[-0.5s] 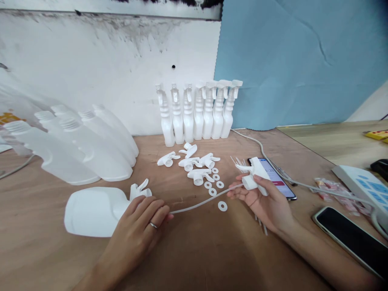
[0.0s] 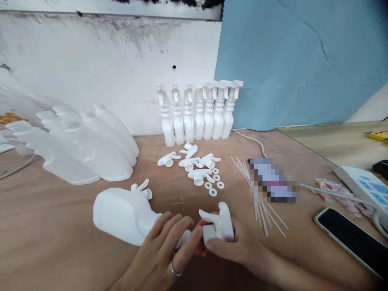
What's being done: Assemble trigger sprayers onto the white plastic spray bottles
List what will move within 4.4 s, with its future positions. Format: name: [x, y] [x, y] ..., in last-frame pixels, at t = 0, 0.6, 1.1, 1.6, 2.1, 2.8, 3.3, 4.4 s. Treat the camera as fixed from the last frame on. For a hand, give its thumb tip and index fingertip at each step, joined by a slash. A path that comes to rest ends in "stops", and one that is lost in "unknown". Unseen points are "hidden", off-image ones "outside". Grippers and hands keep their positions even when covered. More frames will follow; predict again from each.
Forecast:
white plastic spray bottle: [130, 218] [144, 222] [165, 220] [165, 220] [166, 221] [166, 222] [166, 223] [132, 241]
white trigger sprayer with dip tube: [221, 226] [226, 219] [232, 204] [232, 205] [232, 204] [231, 205] [234, 209] [216, 236]
left hand: [186, 240]/[198, 232] [189, 241]/[201, 235] [184, 231]/[186, 203] stops
right hand: [207, 249]/[200, 230] [205, 234]/[204, 222] [216, 209]/[215, 205] [219, 219]/[214, 208] [216, 212]/[216, 206] [219, 218]/[217, 212] [216, 210]/[225, 226] [203, 268]/[203, 248]

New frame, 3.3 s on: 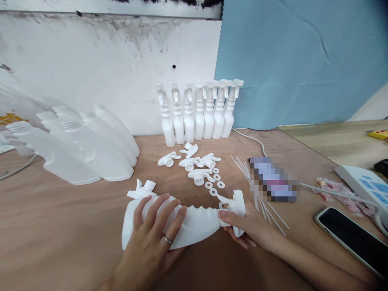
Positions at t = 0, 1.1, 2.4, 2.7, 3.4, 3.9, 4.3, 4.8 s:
white plastic spray bottle: [166, 223] [132, 242] [139, 113] [141, 109] [142, 119] [158, 121] [155, 123] [156, 125]
white trigger sprayer with dip tube: [235, 209] [217, 237] [143, 14] [136, 50] [136, 88] [153, 90] [146, 89] [146, 89]
white trigger sprayer head: [189, 164] [189, 164] [189, 164] [189, 164] [189, 164] [189, 164] [189, 164] [181, 172]
white trigger sprayer head: [191, 150] [191, 150] [191, 150] [191, 150] [191, 150] [191, 150] [191, 150] [180, 155]
left hand: [186, 233]/[187, 209] [191, 243]/[200, 220] [145, 137]/[121, 118] [149, 129]/[133, 117] [151, 136]/[137, 121] [164, 132]/[153, 120] [162, 130]/[152, 119] [157, 191]/[156, 175]
right hand: [217, 209]/[225, 226] [203, 268]/[204, 248] [222, 209]/[212, 202] [221, 210]/[213, 205] [221, 209]/[213, 206] [220, 208]/[211, 197] [209, 175]/[204, 166] [186, 167]/[181, 155]

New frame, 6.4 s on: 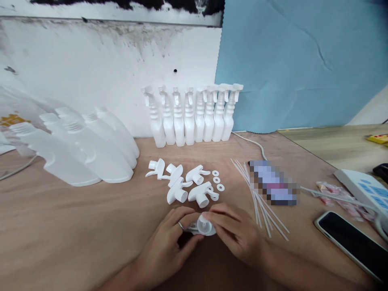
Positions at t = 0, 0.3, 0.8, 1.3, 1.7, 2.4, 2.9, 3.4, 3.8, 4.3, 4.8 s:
thin translucent dip tube: hidden hidden hidden hidden hidden [265, 166] [211, 205] [220, 168] [285, 229] [285, 218] [214, 200]
left hand: [198, 235]/[205, 218] [195, 235]/[201, 219] [195, 234]/[204, 224] [198, 235]/[206, 225] [192, 228]/[201, 221] [199, 239]/[207, 220] [198, 236]/[208, 220] stops
right hand: [217, 222]/[203, 216] [214, 233]/[199, 223] [209, 230]/[198, 225] [211, 236]/[196, 223] [247, 178]/[248, 174] [263, 169]/[263, 164] [226, 212]/[229, 219] [210, 222]/[209, 227] [212, 223]/[210, 227] [213, 221]/[211, 223] [208, 219]/[210, 231]

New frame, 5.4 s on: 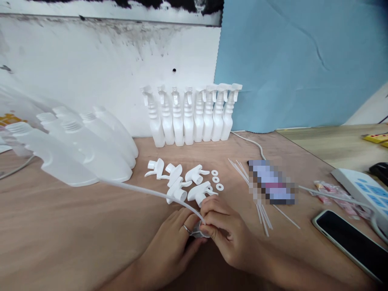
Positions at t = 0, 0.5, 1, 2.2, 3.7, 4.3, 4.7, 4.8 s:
white trigger sprayer head: [202, 230] [203, 227] [203, 225] [244, 215] [282, 159] [243, 182] [231, 201] [230, 200]
thin translucent dip tube: [149, 192] [179, 227] [195, 215] [219, 165] [233, 177] [218, 194] hidden hidden
white plastic spray bottle: [99, 157] [99, 157] [99, 157] [98, 158] [130, 192] [159, 215] [162, 229] [166, 227]
left hand: [204, 237]/[207, 225] [204, 236]/[207, 225] [201, 237]/[205, 222] [124, 175]/[85, 156] [136, 200]/[155, 187] [137, 219]/[165, 206] [150, 226]/[174, 214] [153, 228]/[176, 216]
right hand: [204, 223]/[211, 238] [207, 223]/[208, 232] [209, 225]/[206, 220] [234, 208]/[233, 191] [276, 163]/[266, 161] [235, 191]/[226, 184] [217, 216]/[210, 206] [217, 215]/[209, 206]

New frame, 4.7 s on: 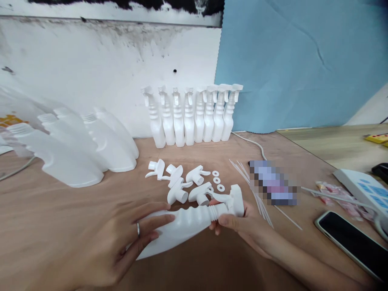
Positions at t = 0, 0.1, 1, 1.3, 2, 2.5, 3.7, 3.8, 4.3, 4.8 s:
white trigger sprayer head: [233, 202] [231, 201] [228, 207] [227, 208] [227, 208] [228, 211] [220, 223] [221, 222] [236, 205] [288, 169]
white plastic spray bottle: [164, 230] [167, 229] [159, 226] [160, 227] [160, 226] [160, 229] [139, 243] [140, 242] [163, 229] [208, 218]
left hand: [151, 228]/[175, 216] [153, 229]/[177, 217] [184, 239]/[181, 209] [183, 238]/[182, 209] [182, 239]/[181, 210] [182, 244]/[181, 214] [189, 241]/[201, 214] [188, 240]/[200, 211] [188, 238]/[196, 212] [186, 250]/[192, 231]
right hand: [219, 217]/[211, 207] [218, 216]/[210, 207] [215, 223]/[212, 205] [212, 222]/[213, 217] [210, 228]/[213, 216] [211, 230]/[214, 220] [204, 245]/[204, 231] [204, 244]/[204, 231] [221, 224]/[217, 209] [227, 232]/[211, 205]

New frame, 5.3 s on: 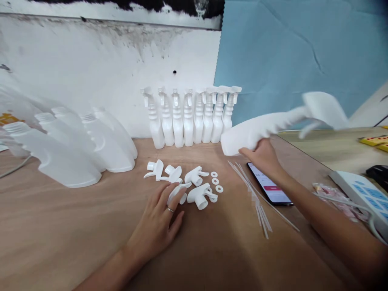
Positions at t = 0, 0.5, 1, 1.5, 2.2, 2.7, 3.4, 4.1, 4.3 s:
white trigger sprayer head: [321, 112] [249, 98] stops
white trigger sprayer head: [177, 192] [175, 199] [188, 221] [198, 218] [202, 220] [203, 218] [205, 217] [207, 219] [208, 219]
small white ring gasket: [213, 199] [213, 199] [213, 199] [215, 202] [203, 218] hidden hidden hidden hidden
white plastic spray bottle: [249, 136] [233, 133] stops
left hand: [179, 211]/[187, 190] [176, 209]/[178, 197] [185, 227]/[182, 213] [199, 226]/[197, 210] [205, 228]/[207, 220] [201, 228]/[209, 212] [200, 229]/[207, 213] [198, 230]/[206, 220] [200, 231]/[207, 222]
right hand: [240, 149]/[245, 141] [229, 142]/[235, 131] [227, 192]/[225, 198] [218, 205]/[215, 209] [214, 230]/[198, 221] [213, 224]/[204, 217] [213, 227]/[204, 211] [249, 185]/[248, 188] [252, 180]/[250, 181]

